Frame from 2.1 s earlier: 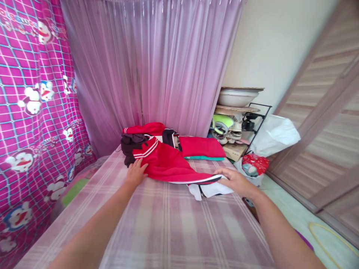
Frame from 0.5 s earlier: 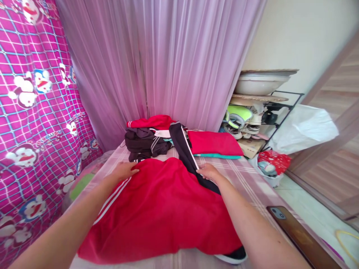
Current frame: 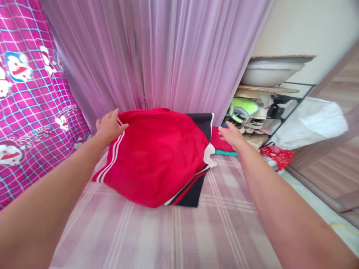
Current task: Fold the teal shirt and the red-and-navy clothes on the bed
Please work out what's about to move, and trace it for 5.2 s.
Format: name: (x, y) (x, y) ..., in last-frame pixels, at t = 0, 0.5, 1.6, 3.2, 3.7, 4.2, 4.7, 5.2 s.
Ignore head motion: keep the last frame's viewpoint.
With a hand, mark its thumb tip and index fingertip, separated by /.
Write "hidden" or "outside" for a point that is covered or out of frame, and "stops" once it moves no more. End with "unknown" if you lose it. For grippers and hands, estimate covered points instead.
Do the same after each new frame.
red-and-navy sweatshirt with white collar: (160, 155) (161, 161) (169, 179) (173, 199) (178, 197) (178, 191) (175, 185) (176, 181)
left hand: (127, 123)/(120, 115) (122, 192)/(126, 181) (119, 212)/(125, 195) (123, 162)/(122, 156) (135, 159)/(132, 159) (128, 157)/(127, 161) (141, 134)/(138, 130) (135, 205)/(137, 191)

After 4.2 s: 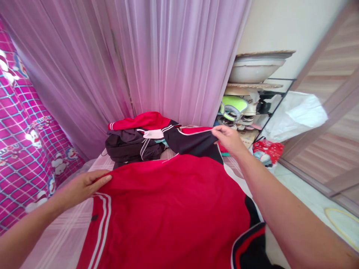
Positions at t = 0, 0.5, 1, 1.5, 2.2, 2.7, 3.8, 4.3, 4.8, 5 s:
red-and-navy sweatshirt with white collar: (177, 209) (173, 198) (173, 194) (174, 206) (177, 200) (178, 201) (178, 203) (177, 205) (175, 205) (174, 207)
left hand: (112, 175)/(113, 178) (129, 143)/(125, 139) (125, 235)/(128, 214) outside/(115, 244) (97, 237)/(100, 230) (117, 196)/(109, 200) (108, 193)/(102, 192) (122, 164)/(117, 159) (117, 156)/(113, 156) (124, 165)/(122, 156)
right hand: (209, 131)/(208, 131) (212, 129)/(210, 121) (262, 221)/(262, 227) outside (240, 192)/(242, 197) (246, 185)/(250, 192) (240, 178)/(241, 173) (201, 140)/(205, 133) (207, 136)/(208, 136) (206, 142)/(207, 134)

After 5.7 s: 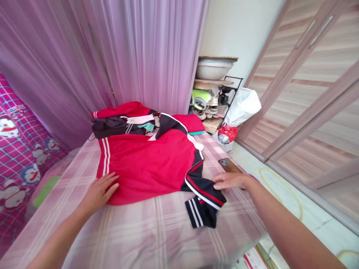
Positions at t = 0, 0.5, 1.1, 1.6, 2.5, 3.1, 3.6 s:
red-and-navy sweatshirt with white collar: (154, 164) (151, 156) (146, 157) (154, 171) (157, 176) (156, 176) (153, 173)
left hand: (117, 184)/(119, 176) (110, 191)/(110, 185) (99, 191)/(103, 188) (98, 206)/(95, 208) (114, 153)/(112, 151) (108, 149)/(105, 151) (102, 161)/(101, 158)
right hand: (211, 189)/(212, 191) (200, 131)/(192, 134) (195, 158)/(192, 158) (192, 169)/(189, 157) (164, 142)/(161, 137) (161, 138)/(161, 131) (181, 152)/(179, 149)

